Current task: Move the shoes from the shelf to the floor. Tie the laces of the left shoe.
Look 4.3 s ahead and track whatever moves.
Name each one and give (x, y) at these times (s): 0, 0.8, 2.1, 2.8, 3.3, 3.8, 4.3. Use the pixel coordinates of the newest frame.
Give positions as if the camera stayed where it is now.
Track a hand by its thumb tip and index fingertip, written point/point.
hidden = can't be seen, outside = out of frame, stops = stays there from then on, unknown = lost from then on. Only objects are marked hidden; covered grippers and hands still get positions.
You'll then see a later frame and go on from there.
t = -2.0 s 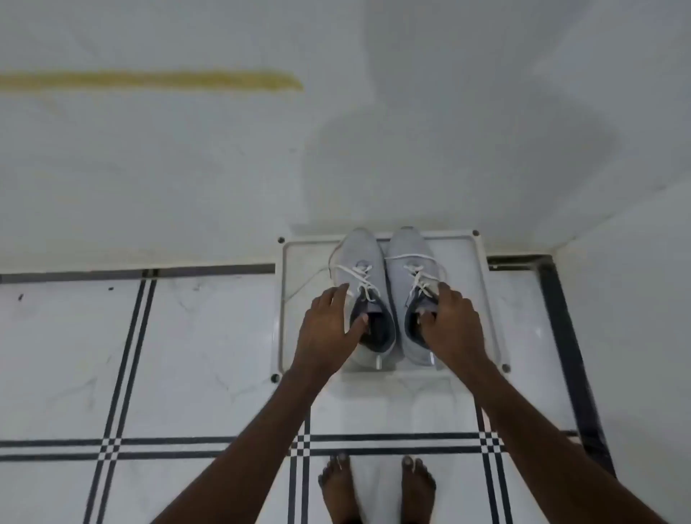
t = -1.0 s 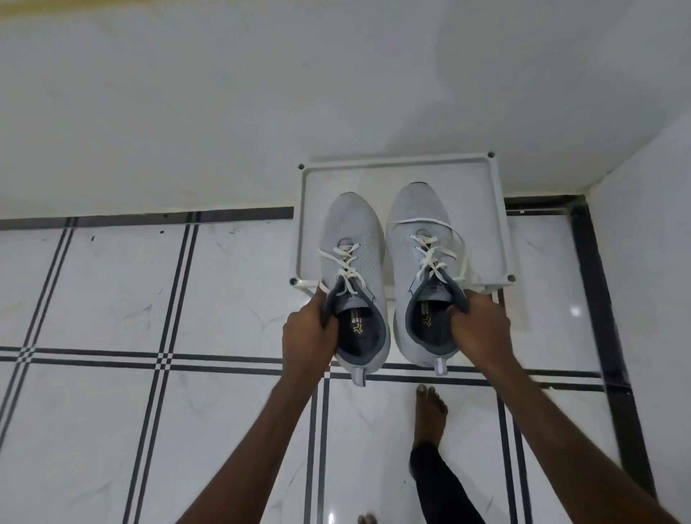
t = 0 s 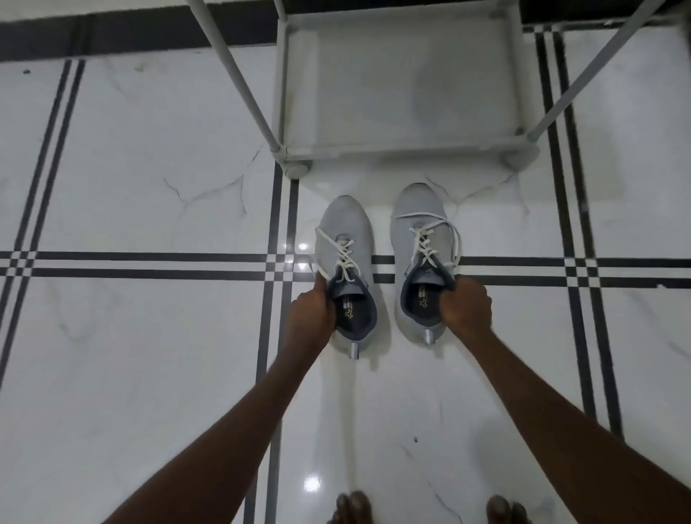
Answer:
grey sneaker with white laces: (348, 274) (300, 273) (290, 273) (293, 275) (291, 283) (288, 285) (283, 285)
left hand: (325, 294)/(326, 275) (270, 267)/(269, 262) (237, 281)/(242, 284) (256, 283)/(253, 290) (236, 285)/(235, 284) (293, 241)/(303, 239) (260, 235)/(272, 228)
right hand: (453, 297)/(451, 295) (318, 273)/(300, 256) (304, 269)/(317, 286) (314, 266)/(322, 285) (317, 253)/(335, 260) (287, 210)/(280, 200) (289, 249)/(277, 245)

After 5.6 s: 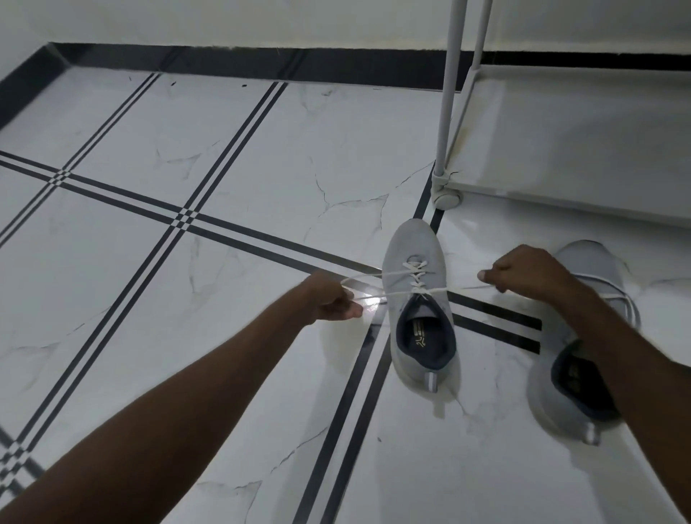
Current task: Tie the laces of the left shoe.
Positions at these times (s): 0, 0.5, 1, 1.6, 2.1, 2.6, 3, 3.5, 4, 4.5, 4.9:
left hand: (350, 299)/(349, 301) (408, 297)/(400, 298) (367, 317)/(371, 320) (407, 265)/(415, 270) (415, 283)/(425, 285) (423, 272)/(426, 284) (423, 279)/(423, 281) (369, 291)/(370, 294) (412, 304)/(400, 305) (386, 318)/(382, 330) (429, 307)/(415, 285)
right hand: (483, 276)/(499, 292) (443, 288)/(450, 302) (458, 294)/(473, 316) (440, 281)/(427, 278) (429, 275)/(417, 269) (435, 282)/(431, 276) (438, 291)/(419, 289) (470, 305)/(467, 306) (453, 282)/(458, 307) (463, 286)/(466, 310) (428, 302)/(428, 292)

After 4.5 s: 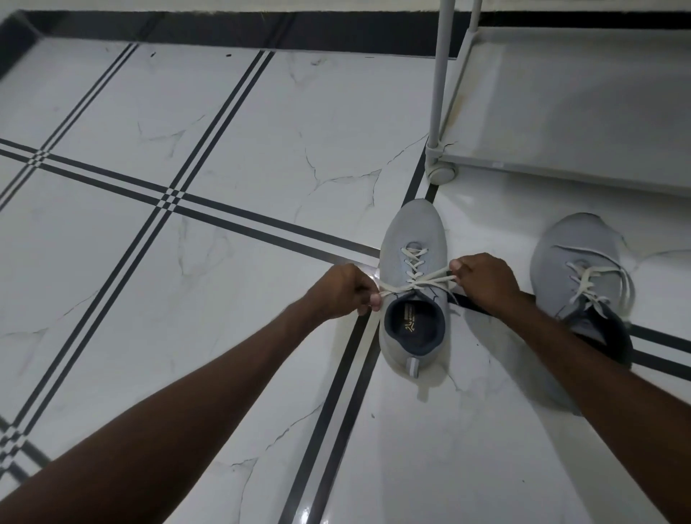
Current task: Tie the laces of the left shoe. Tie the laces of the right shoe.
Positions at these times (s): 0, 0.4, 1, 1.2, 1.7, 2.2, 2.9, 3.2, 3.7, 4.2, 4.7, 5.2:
grey sneaker with white laces: (415, 284) (413, 287) (415, 292) (416, 292) (410, 303) (419, 300) stops
grey sneaker with white laces: (583, 303) (583, 303) (583, 303) (583, 303) (583, 303) (594, 315) (593, 315) (580, 323) (610, 320) (613, 321) (612, 317) (599, 317)
left hand: (378, 296)/(374, 308) (421, 283)/(408, 261) (405, 288)/(392, 283) (404, 288)/(385, 301) (450, 261)/(437, 257) (582, 310)/(551, 293) (572, 311)/(550, 310) (507, 305)/(499, 317) (557, 246)/(546, 246) (650, 282)/(648, 286) (636, 262)/(627, 269) (573, 261)/(603, 261)
right hand: (457, 262)/(459, 287) (421, 279)/(421, 269) (420, 291)/(448, 306) (424, 284)/(449, 302) (490, 267)/(493, 253) (638, 345)/(630, 337) (618, 314)/(641, 347) (643, 332)/(678, 362) (685, 294)/outside (682, 256)/(675, 245) (676, 282)/(645, 306) (661, 280)/(646, 287)

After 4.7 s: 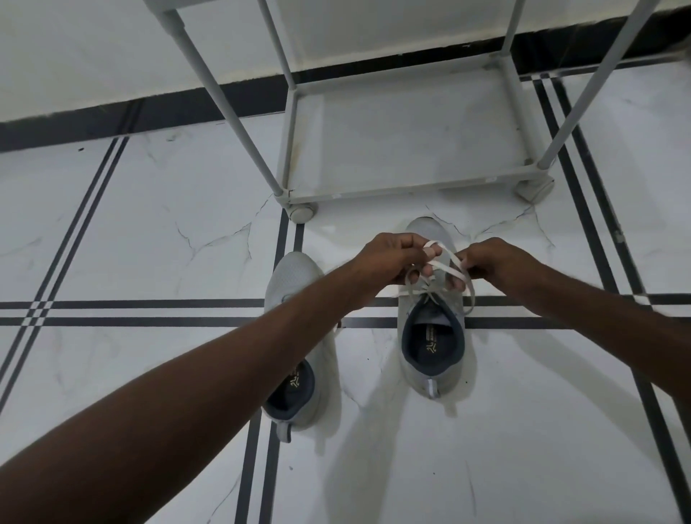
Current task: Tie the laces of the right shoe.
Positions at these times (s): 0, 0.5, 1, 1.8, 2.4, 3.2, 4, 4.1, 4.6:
left hand: (434, 254)/(435, 259) (401, 264)/(422, 257) (410, 275)/(414, 255) (358, 286)/(359, 290) (411, 298)/(402, 305) (373, 270)/(380, 282) (425, 291)/(430, 290) (425, 290)/(434, 292) (426, 281)/(436, 288)
right hand: (461, 262)/(451, 287) (460, 260)/(454, 269) (440, 271)/(423, 276) (484, 260)/(519, 279) (441, 293)/(456, 311) (476, 282)/(474, 304) (433, 285)/(423, 277) (434, 286)/(425, 277) (429, 288)/(428, 274)

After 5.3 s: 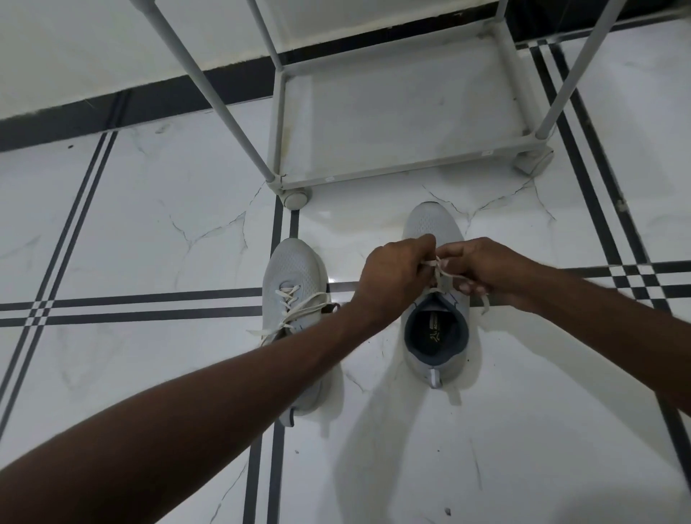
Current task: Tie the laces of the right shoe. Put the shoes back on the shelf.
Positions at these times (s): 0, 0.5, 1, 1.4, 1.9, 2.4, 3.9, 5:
grey sneaker with white laces: (294, 326) (294, 326) (294, 326) (294, 326) (294, 326) (294, 326) hidden outside
grey sneaker with white laces: (435, 292) (435, 286) (434, 287) (438, 289) (434, 295) (427, 300) hidden outside
left hand: (430, 260)/(423, 262) (380, 292)/(382, 288) (396, 289)/(396, 289) (383, 305)/(391, 309) (382, 313)/(381, 325) (433, 303)/(413, 288) unknown
right hand: (447, 266)/(427, 264) (477, 285)/(482, 291) (455, 264)/(479, 276) (450, 268)/(469, 286) (455, 262)/(461, 284) (428, 296)/(452, 264) unknown

